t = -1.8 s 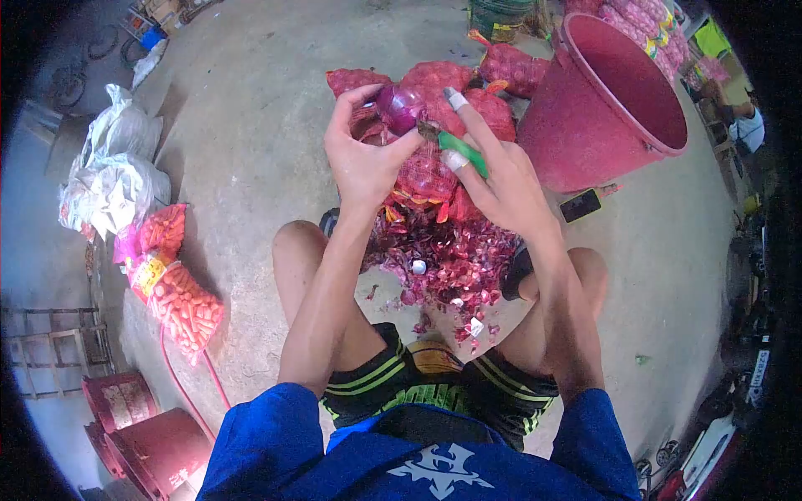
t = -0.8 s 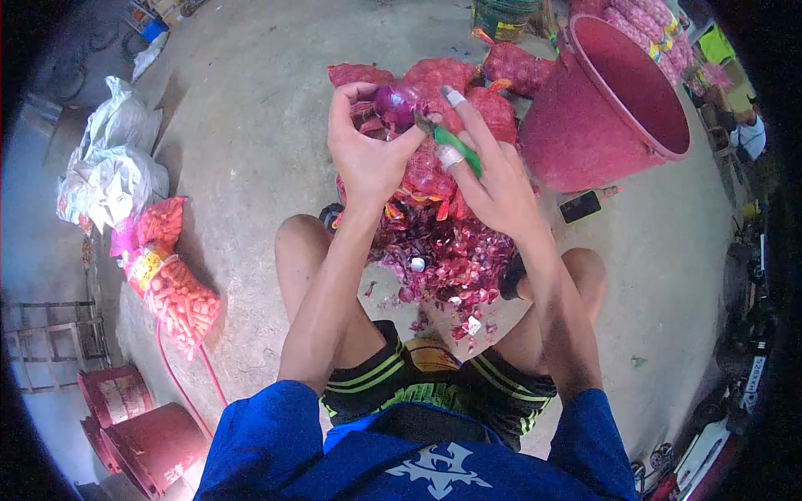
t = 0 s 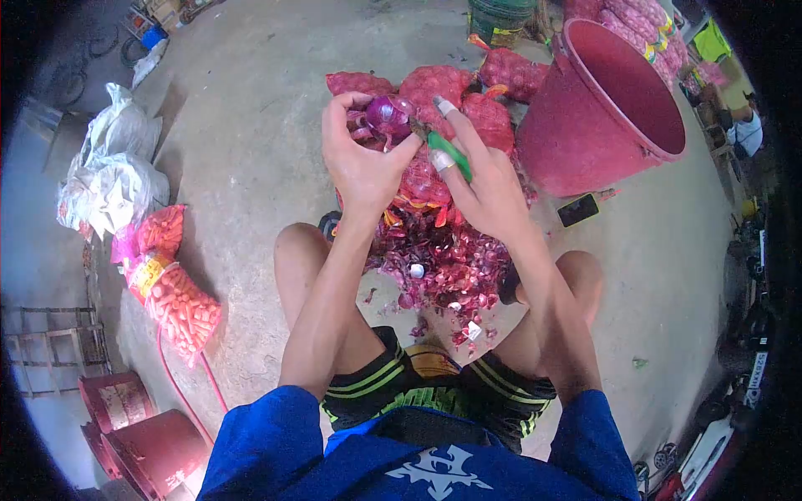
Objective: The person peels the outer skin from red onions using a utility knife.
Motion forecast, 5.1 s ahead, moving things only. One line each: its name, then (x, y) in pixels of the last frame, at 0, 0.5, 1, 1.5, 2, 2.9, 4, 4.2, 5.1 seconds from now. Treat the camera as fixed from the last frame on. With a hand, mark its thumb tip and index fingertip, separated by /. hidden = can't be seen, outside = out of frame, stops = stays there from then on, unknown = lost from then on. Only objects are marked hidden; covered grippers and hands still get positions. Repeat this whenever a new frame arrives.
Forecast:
green utility knife: (446, 150) (437, 140) (472, 106) (454, 150) (468, 129) (475, 146) (497, 131) (480, 132) (472, 146)
red onion: (388, 116) (400, 119) (415, 121) (409, 121) (410, 112) (429, 132) (437, 136) (442, 145) (422, 121)
left hand: (410, 130)/(369, 98) (421, 132)/(385, 101) (445, 139)/(398, 102) (433, 140)/(394, 101) (421, 126)/(395, 85) (405, 117)/(423, 108) (450, 162)/(430, 99) (449, 170)/(444, 112) (432, 146)/(412, 93)
right hand: (442, 163)/(451, 104) (447, 158)/(443, 108) (481, 119)/(474, 93) (455, 163)/(441, 111) (478, 154)/(469, 97) (473, 159)/(460, 110) (507, 147)/(507, 117) (508, 151)/(496, 119) (482, 167)/(477, 136)

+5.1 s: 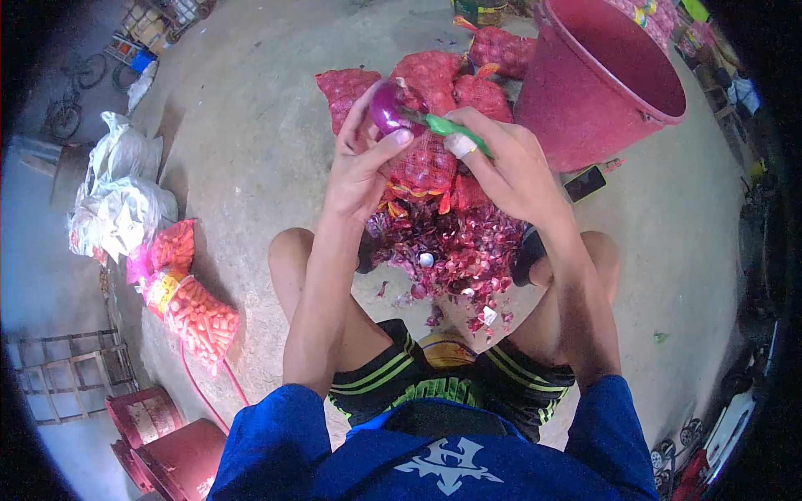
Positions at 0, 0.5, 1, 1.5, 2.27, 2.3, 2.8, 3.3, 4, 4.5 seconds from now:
green utility knife: (449, 129) (437, 124) (444, 123) (447, 126) (474, 92) (477, 90) (489, 158) (589, 159) (584, 139) (578, 155)
red onion: (396, 110) (394, 110) (401, 124) (403, 129) (395, 115) (393, 115) hidden hidden hidden hidden
left hand: (408, 135)/(383, 83) (406, 131)/(380, 83) (363, 113)/(395, 104) (359, 112)/(406, 113) (417, 145)/(366, 93) (416, 144)/(365, 93) (644, 45)/(645, 3) (491, 169)/(492, 160) (481, 152)/(479, 145) (477, 163)/(479, 154)
right hand: (462, 149)/(453, 118) (456, 143)/(452, 115) (462, 142)/(455, 112) (463, 146)/(456, 115) (480, 109)/(483, 105) (483, 106)/(486, 103) (485, 168)/(493, 159) (590, 164)/(596, 162) (585, 147)/(589, 139) (581, 165)/(583, 154)

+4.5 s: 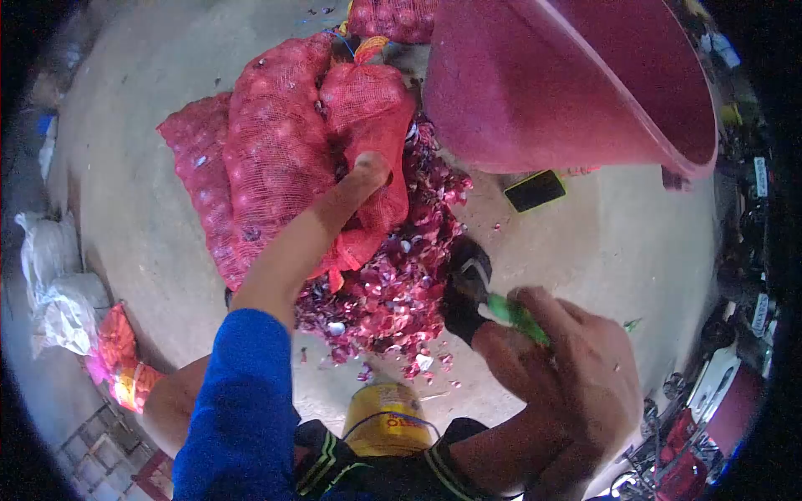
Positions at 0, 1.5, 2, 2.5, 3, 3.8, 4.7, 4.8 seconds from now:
green utility knife: (511, 314) outside outside (231, 484) (228, 487) (198, 476) (213, 412) (189, 461)
red onion: hidden (150, 455) (168, 481) (178, 463) (182, 481) (164, 488) (120, 444) (120, 443)
left hand: (379, 180)/(380, 165) (181, 489)/(112, 410) outside/(120, 448) (200, 485)/(138, 428) (170, 494)/(154, 451) outside/(123, 456) (127, 468)/(102, 413) (128, 467)/(102, 410)
right hand: (513, 345)/(524, 311) outside outside (249, 486)/(177, 468) (242, 492)/(180, 468) outside/(160, 436) (231, 448)/(191, 367) (224, 487)/(167, 446)

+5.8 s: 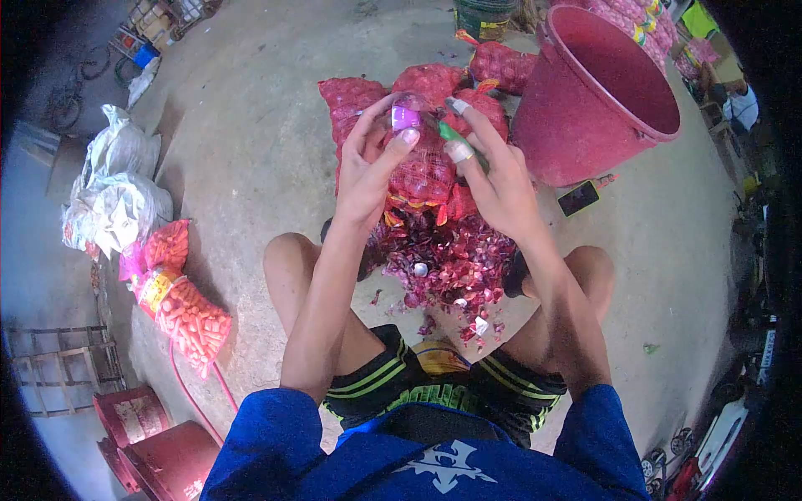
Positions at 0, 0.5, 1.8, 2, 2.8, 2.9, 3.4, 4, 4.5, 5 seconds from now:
green utility knife: (452, 135) (451, 141) (454, 125) (451, 150) (445, 133) (465, 112) (460, 155) (457, 150) (436, 143) (466, 112)
red onion: (410, 116) (412, 124) (407, 135) (404, 136) (399, 137) (404, 145) (387, 134) (396, 132) (393, 131) (403, 134)
left hand: (416, 134)/(399, 95) (408, 131)/(405, 106) (420, 148)/(404, 111) (417, 150)/(401, 112) (412, 158)/(400, 107) (419, 175)/(408, 114) (404, 162)/(381, 99) (416, 161)/(388, 102) (414, 159)/(389, 104) (415, 168)/(390, 105)
right hand: (454, 152)/(459, 103) (457, 151)/(438, 112) (464, 140)/(459, 99) (453, 157)/(438, 110) (453, 143)/(436, 114) (471, 127)/(456, 98) (462, 167)/(450, 112) (463, 162)/(450, 110) (451, 159)/(438, 116) (469, 119)/(453, 94)

